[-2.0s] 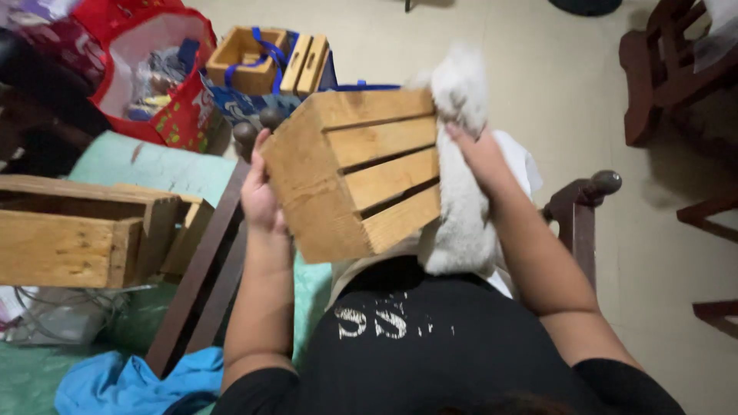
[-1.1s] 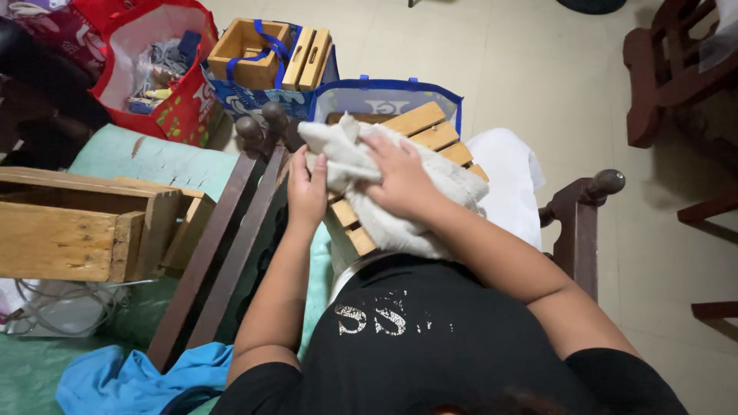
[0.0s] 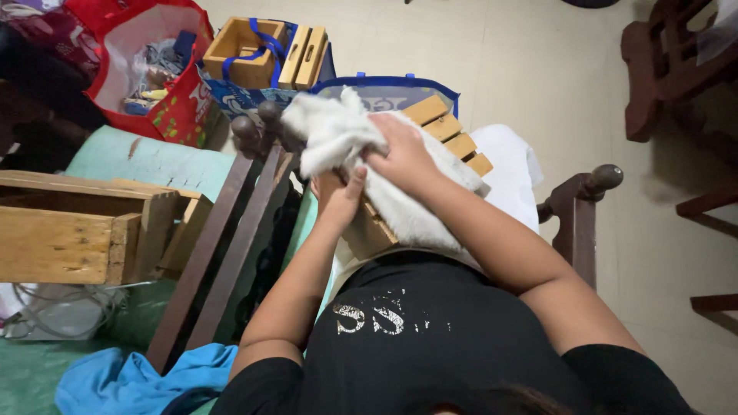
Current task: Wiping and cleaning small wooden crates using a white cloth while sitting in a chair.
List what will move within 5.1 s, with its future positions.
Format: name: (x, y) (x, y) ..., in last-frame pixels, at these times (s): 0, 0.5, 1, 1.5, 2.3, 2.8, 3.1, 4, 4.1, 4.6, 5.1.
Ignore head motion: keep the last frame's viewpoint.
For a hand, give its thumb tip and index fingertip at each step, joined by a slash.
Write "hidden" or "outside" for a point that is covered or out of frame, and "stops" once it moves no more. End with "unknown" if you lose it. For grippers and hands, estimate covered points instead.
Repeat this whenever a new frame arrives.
small slatted wooden crate: (404, 179) (387, 178) (369, 171) (365, 176) (379, 176) (389, 167) (378, 170) (396, 175) (393, 180) (378, 174) (379, 175)
white cleaning cloth: (381, 167) (451, 145) (458, 145) (459, 187) (451, 116) (407, 184) (413, 182) (414, 175) (417, 165) (409, 119) (409, 117)
left hand: (364, 170)/(345, 146) (363, 169)/(324, 132) (300, 174)/(284, 144) (284, 179)/(314, 166) (311, 181)/(298, 151) (316, 160)/(304, 122) (346, 142)/(334, 158) (338, 133)/(352, 126) (344, 131)/(350, 138) (338, 123)/(332, 123) (340, 131)/(334, 128)
right hand: (364, 156)/(365, 120) (441, 105)/(454, 89) (419, 65)/(392, 71) (408, 152)/(409, 119) (477, 122)/(466, 108) (410, 203)/(377, 177) (390, 240)/(351, 232) (385, 198)/(370, 179) (394, 176)/(387, 152) (416, 116)/(405, 96) (411, 120)/(410, 98)

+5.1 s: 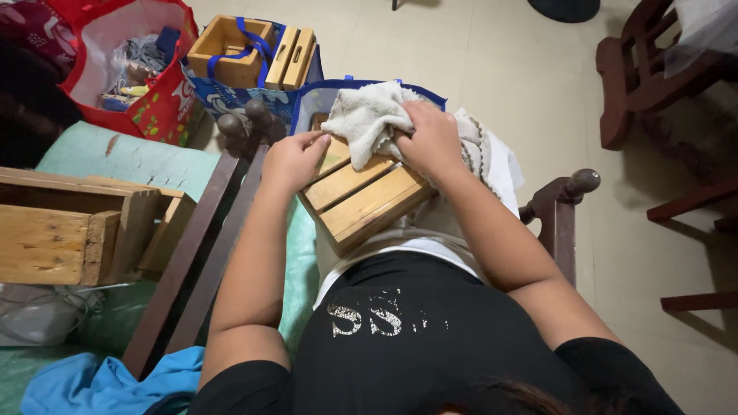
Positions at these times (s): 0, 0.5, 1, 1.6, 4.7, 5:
small slatted wooden crate: (367, 184) (367, 184) (355, 178) (356, 185) (347, 191) (357, 190)
white cleaning cloth: (398, 127) (398, 126) (381, 136) (396, 134) (384, 145) (399, 143)
left hand: (327, 139)/(320, 135) (329, 136)/(323, 131) (370, 292)/(375, 290) (496, 324)/(508, 321) unknown
right hand: (399, 130)/(399, 108) (400, 129)/(402, 107) (368, 160)/(365, 115) (383, 161)/(384, 112) (377, 168)/(375, 122) (378, 171)/(377, 125)

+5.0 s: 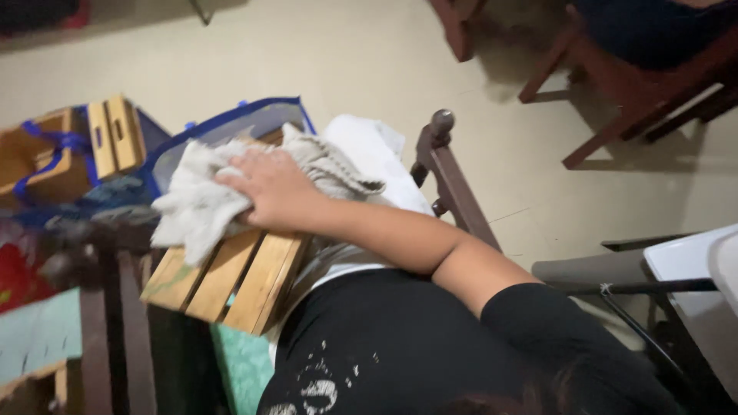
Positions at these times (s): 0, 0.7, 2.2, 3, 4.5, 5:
small slatted wooden crate: (231, 254) (248, 240) (254, 247) (242, 260) (219, 262) (220, 263)
white cleaning cloth: (248, 184) (265, 239) (269, 231) (250, 186) (243, 227) (244, 228)
right hand: (244, 222)/(213, 181) (241, 306)/(197, 275) (233, 309)/(193, 272) (261, 193)/(247, 178) (269, 236)/(245, 223) (270, 238)/(246, 225)

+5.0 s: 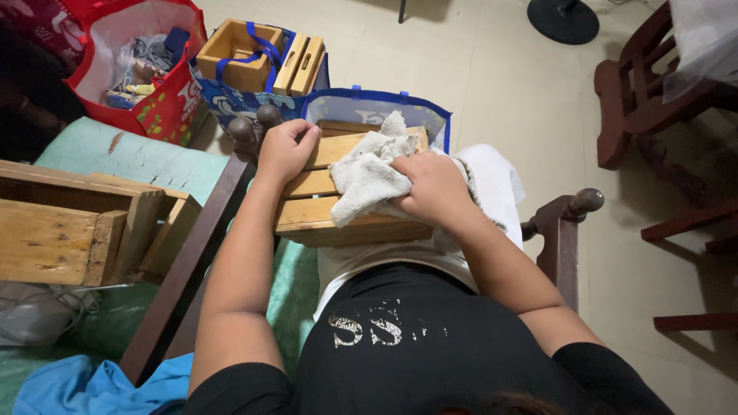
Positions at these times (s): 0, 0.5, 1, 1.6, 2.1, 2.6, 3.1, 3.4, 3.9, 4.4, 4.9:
small slatted wooden crate: (352, 190) (352, 190) (351, 190) (351, 190) (355, 193) (386, 211) (383, 206) (378, 200) stops
white cleaning cloth: (392, 173) (392, 173) (392, 173) (391, 173) (393, 175) (421, 169) (404, 192) (418, 156) (413, 153) stops
left hand: (318, 130)/(316, 131) (316, 130)/(316, 131) (315, 129)/(315, 131) (302, 127)/(300, 130) (304, 133)/(300, 137) (353, 166)/(354, 153) (331, 195)/(330, 172) (363, 305)/(345, 296) (346, 284)/(342, 273) (352, 279)/(342, 278) (344, 271)/(345, 277)
right hand: (407, 193)/(395, 171) (405, 192)/(395, 171) (404, 191)/(392, 170) (404, 193)/(392, 171) (409, 188)/(396, 165) (404, 190)/(410, 173) (381, 219)/(387, 199) (409, 169)/(417, 153) (406, 167)/(415, 153) stops

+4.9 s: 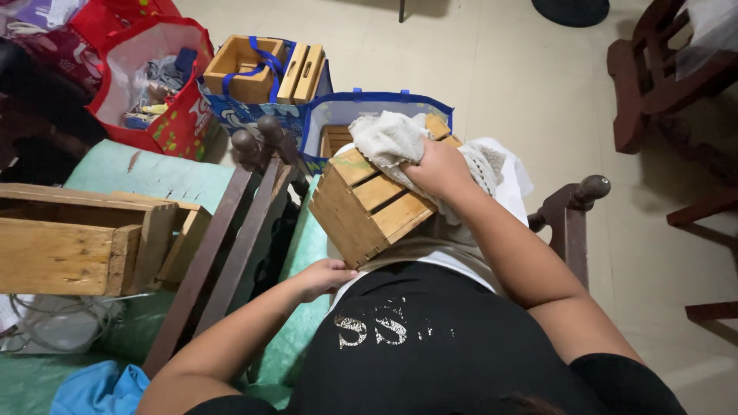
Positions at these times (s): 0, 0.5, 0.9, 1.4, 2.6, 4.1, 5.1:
white cleaning cloth: (409, 148) (410, 149) (407, 149) (401, 149) (412, 139) (407, 194) (409, 193)
left hand: (353, 272)/(354, 277) (354, 274)/(357, 279) (343, 278)/(342, 284) (352, 279)/(354, 280) (348, 276)/(348, 280) (324, 174)/(328, 182) (324, 174)/(327, 182)
right hand: (401, 165)/(408, 149) (399, 166)/(408, 150) (398, 167)/(407, 152) (395, 168)/(407, 150) (406, 151)/(415, 139) (368, 229)/(362, 197) (368, 230)/(362, 195)

